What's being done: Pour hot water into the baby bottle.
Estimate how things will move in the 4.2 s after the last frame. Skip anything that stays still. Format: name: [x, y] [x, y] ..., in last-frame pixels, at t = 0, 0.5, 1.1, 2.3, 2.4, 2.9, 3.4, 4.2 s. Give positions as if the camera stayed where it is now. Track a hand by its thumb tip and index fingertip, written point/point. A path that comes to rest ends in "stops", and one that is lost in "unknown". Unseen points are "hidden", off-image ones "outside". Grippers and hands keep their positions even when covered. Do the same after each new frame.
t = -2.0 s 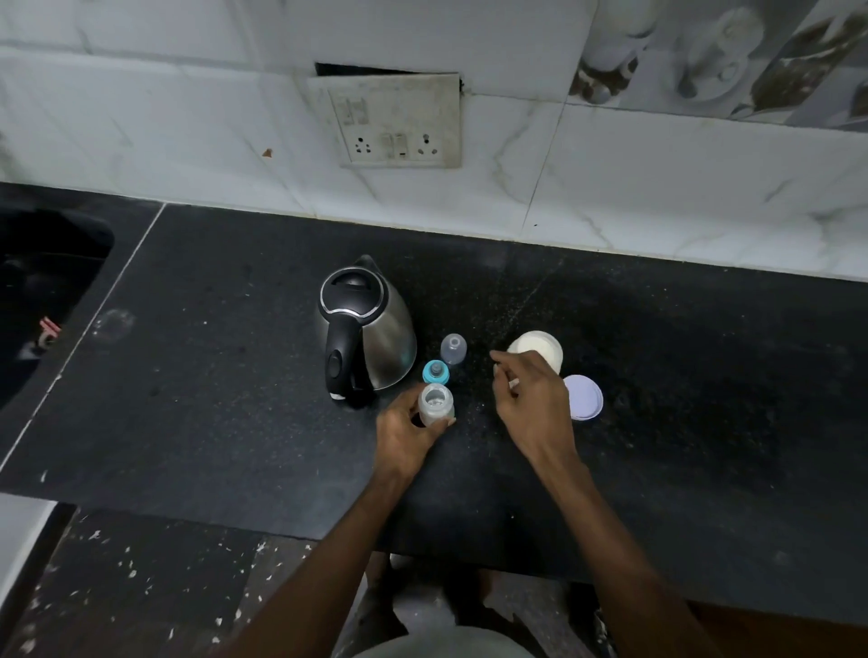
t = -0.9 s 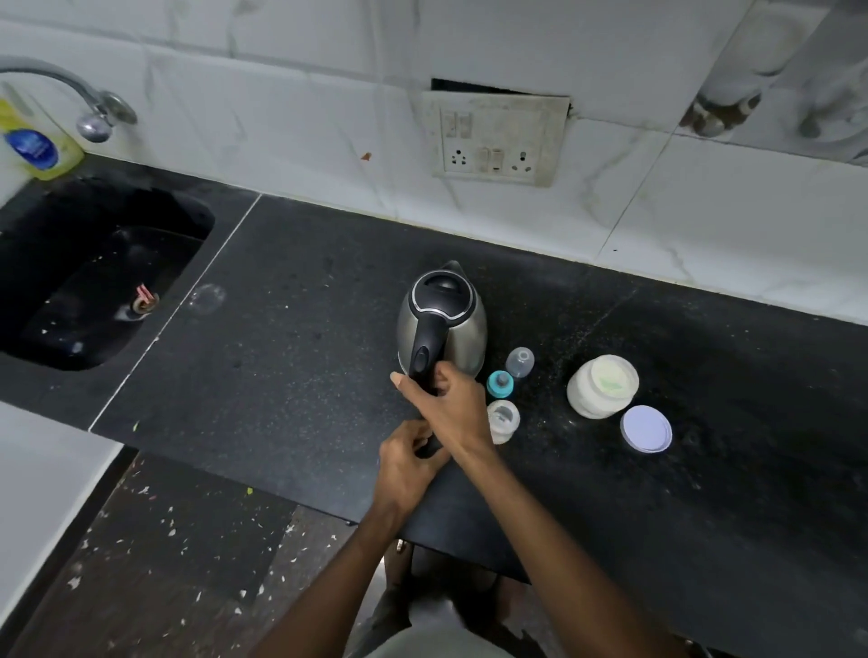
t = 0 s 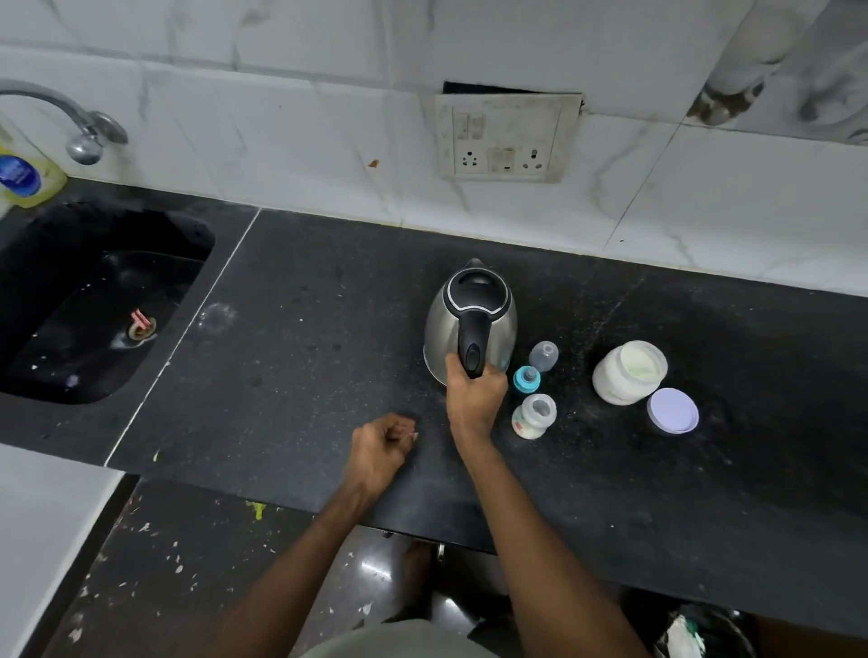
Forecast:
steel electric kettle: [471, 323] [460, 347] [537, 329] [681, 391] [673, 398] [666, 426] [648, 455] [644, 467]
left hand: [407, 437]/[411, 429] [388, 371]/[386, 355] [457, 319]/[466, 343] [587, 368]/[609, 380] [558, 370]/[554, 358] [555, 445]/[534, 396] [550, 436]/[540, 406] [549, 440]/[539, 408]
right hand: [449, 360]/[461, 383] [468, 370]/[490, 403] [639, 346]/[627, 415] outside/[856, 442] outside/[840, 438] [822, 397]/[795, 455] [767, 404]/[747, 474] [731, 400]/[721, 473]

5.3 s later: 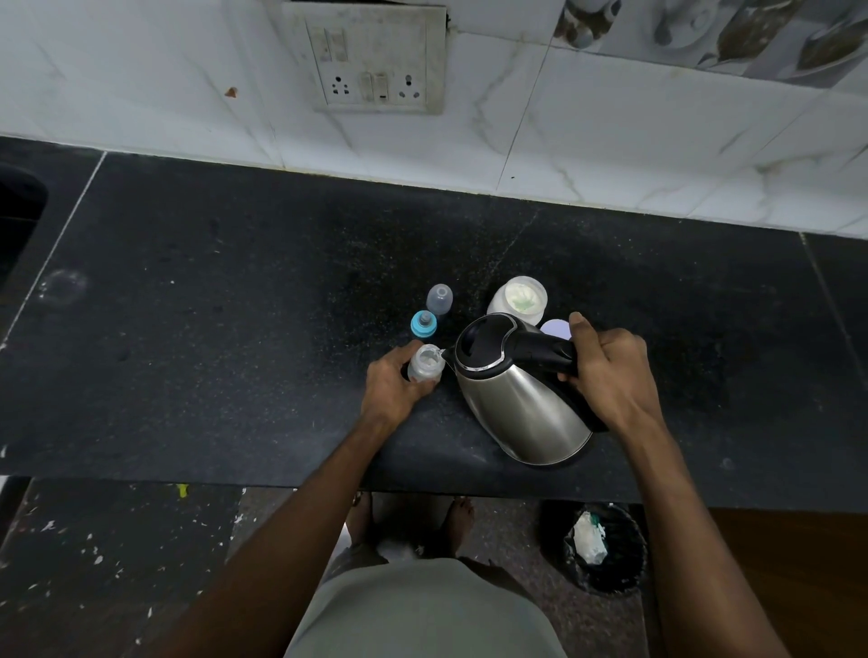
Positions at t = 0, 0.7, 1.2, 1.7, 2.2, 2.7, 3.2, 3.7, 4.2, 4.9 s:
steel electric kettle: [519, 389] [521, 391] [522, 388] [527, 389] [532, 388] [537, 386] [541, 388] [544, 388] stops
right hand: [580, 312]/[563, 375] [578, 310]/[568, 377] [581, 308]/[570, 374] [586, 307]/[573, 374] [596, 303]/[578, 366] [605, 295]/[587, 367] [608, 293]/[583, 364] [610, 295]/[596, 371] stops

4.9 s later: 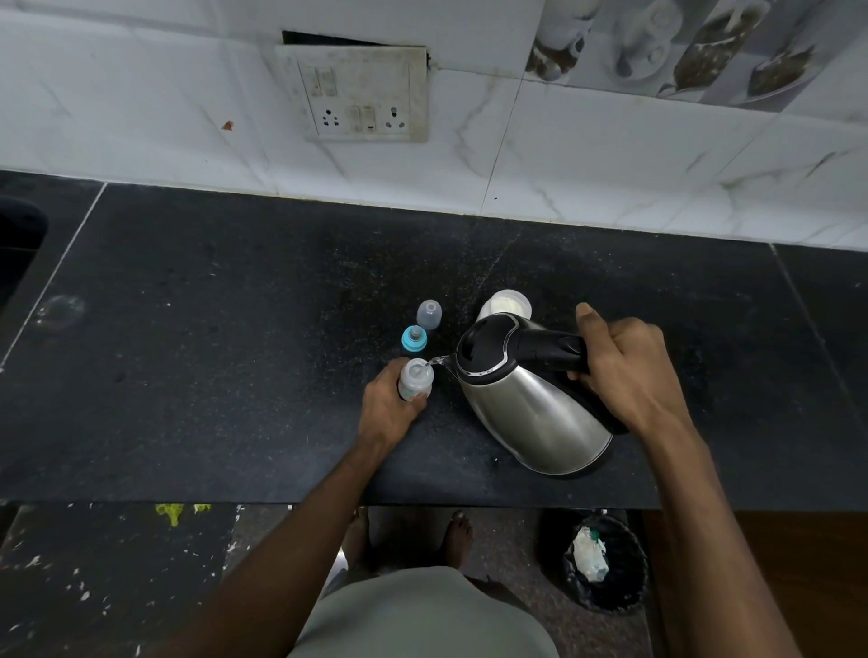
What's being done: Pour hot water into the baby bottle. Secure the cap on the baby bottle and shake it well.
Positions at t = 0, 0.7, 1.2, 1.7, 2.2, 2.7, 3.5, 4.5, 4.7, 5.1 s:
steel electric kettle: [529, 393] [530, 393] [532, 394] [532, 396] [526, 399] [514, 399] [509, 364] [329, 263] [314, 271] [302, 291]
left hand: [426, 397]/[416, 366] [425, 401]/[414, 364] [424, 400]/[415, 364] [426, 398]/[416, 364] [424, 401]/[415, 364] [424, 400]/[417, 363] [433, 415]/[398, 359] [260, 224]/[287, 245] [259, 210]/[274, 268] [274, 248]/[284, 278]
right hand: [582, 303]/[577, 375] [586, 301]/[574, 372] [587, 300]/[579, 373] [586, 301]/[578, 375] [581, 306]/[570, 377] [576, 317]/[558, 383] [623, 295]/[599, 348] [431, 241]/[393, 272] [400, 265]/[363, 293] [364, 279]/[332, 315]

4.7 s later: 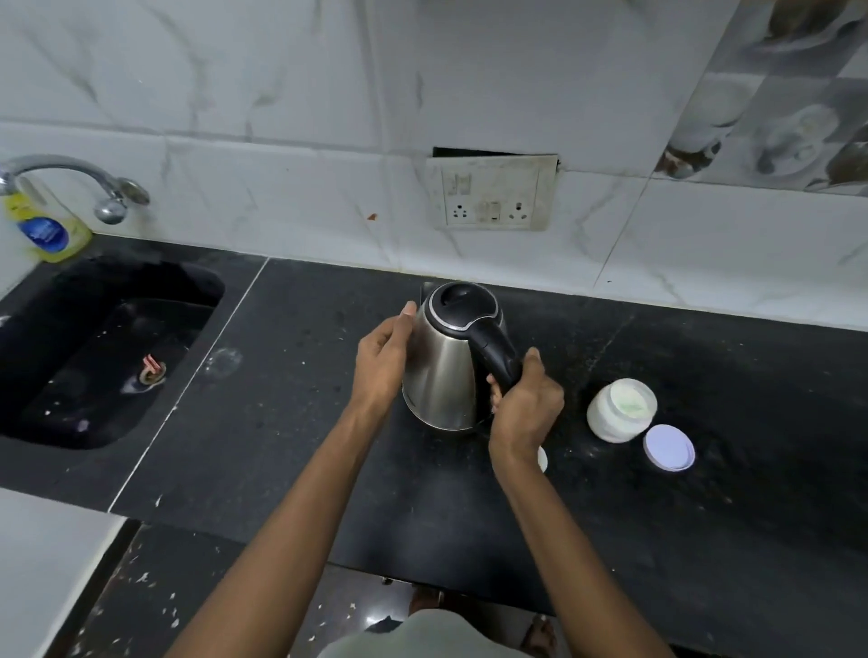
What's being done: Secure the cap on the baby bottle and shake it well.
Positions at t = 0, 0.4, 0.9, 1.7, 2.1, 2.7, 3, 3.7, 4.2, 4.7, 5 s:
steel electric kettle: [454, 355] [442, 374] stops
clear baby bottle: [541, 460] [541, 460] [541, 460] [541, 460] [541, 460] [537, 466] [535, 464] [528, 464] [524, 467] stops
blue bottle ring with nipple: [526, 418] [526, 418] [526, 418] [526, 418] [526, 418] [526, 418] [521, 420] [544, 420] [537, 456] [533, 455] [531, 452]
left hand: [415, 301]/[416, 348] [414, 328]/[419, 356] [423, 326]/[427, 325] [414, 326]/[417, 327] [450, 344]/[459, 329] [549, 472]/[532, 434] [555, 483]/[531, 433] [544, 483]/[529, 446] stops
right hand: [533, 354]/[494, 378] [496, 364]/[462, 396] [491, 354]/[458, 394] [488, 387]/[471, 403] [557, 383]/[542, 393] [545, 426]/[524, 398] [538, 426]/[518, 404] [551, 441]/[540, 407] [548, 470]/[527, 453] [544, 465]/[542, 448] [528, 460]/[549, 444]

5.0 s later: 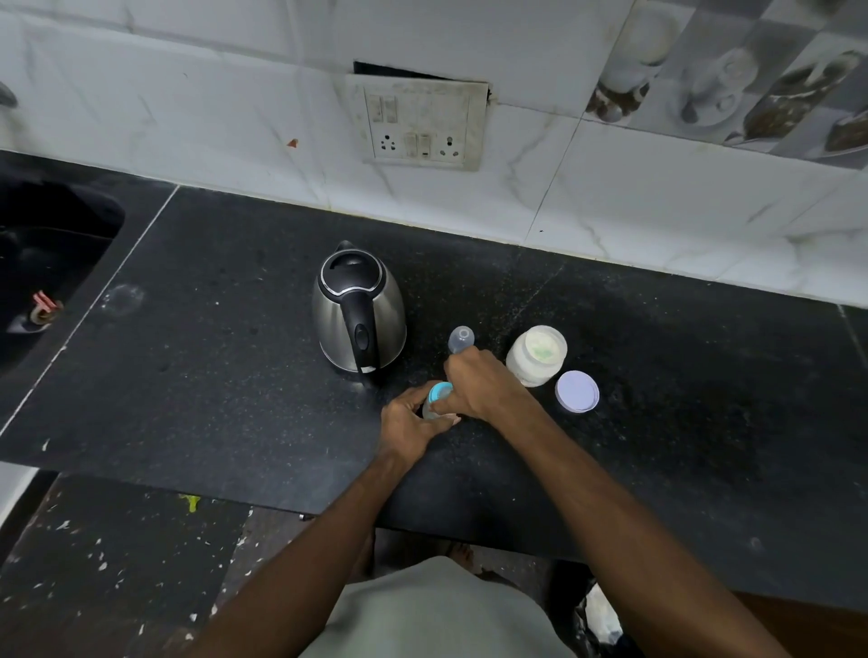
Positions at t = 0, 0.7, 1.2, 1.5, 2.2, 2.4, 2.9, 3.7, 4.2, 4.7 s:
left hand: [456, 423]/[447, 388] [457, 422]/[444, 387] [453, 425]/[445, 393] [452, 424]/[443, 398] [453, 426]/[444, 396] [453, 425]/[443, 395] [452, 425]/[445, 388] [452, 422]/[450, 407] [439, 427]/[438, 420] [454, 423]/[440, 391]
right hand: [437, 401]/[459, 386] [456, 396]/[441, 381] [429, 396]/[457, 381] [431, 409]/[436, 384] [437, 390]/[448, 377] [432, 395]/[457, 380] [443, 403]/[448, 386] [432, 402]/[453, 388] [423, 386]/[447, 398] [436, 325]/[459, 328]

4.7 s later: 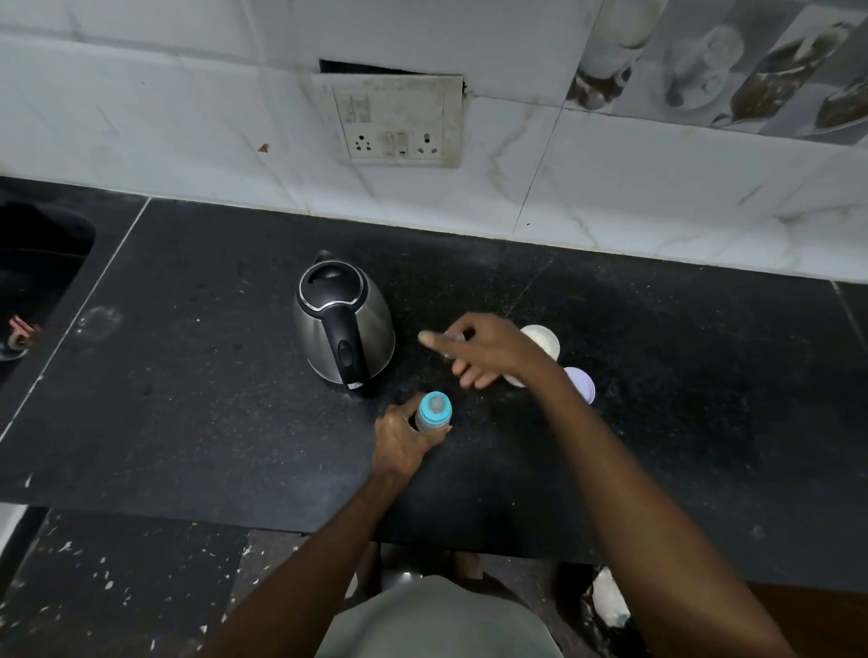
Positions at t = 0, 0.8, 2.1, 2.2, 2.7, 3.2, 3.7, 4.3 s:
clear baby bottle: [431, 421] [430, 420] [428, 422] [428, 421] [430, 419] [458, 402] [482, 335] [522, 188]
blue bottle ring with nipple: [435, 407] [435, 408] [434, 410] [433, 410] [435, 407] [459, 368] [493, 280] [577, 127]
clear dome bottle cap: [452, 345] [450, 336] [434, 405] [434, 405] [436, 400] [459, 347] [500, 256] [598, 116]
left hand: [448, 432]/[432, 399] [449, 433]/[432, 397] [445, 429]/[433, 402] [445, 428]/[434, 403] [449, 432]/[435, 402] [469, 406]/[463, 375] [458, 286]/[474, 303] [411, 241]/[454, 256]
right hand: [422, 337]/[447, 336] [448, 355]/[457, 320] [443, 418]/[423, 385] [440, 421]/[424, 389] [459, 435]/[427, 367] [458, 417]/[470, 322] [471, 341]/[503, 221] [555, 153]/[588, 89]

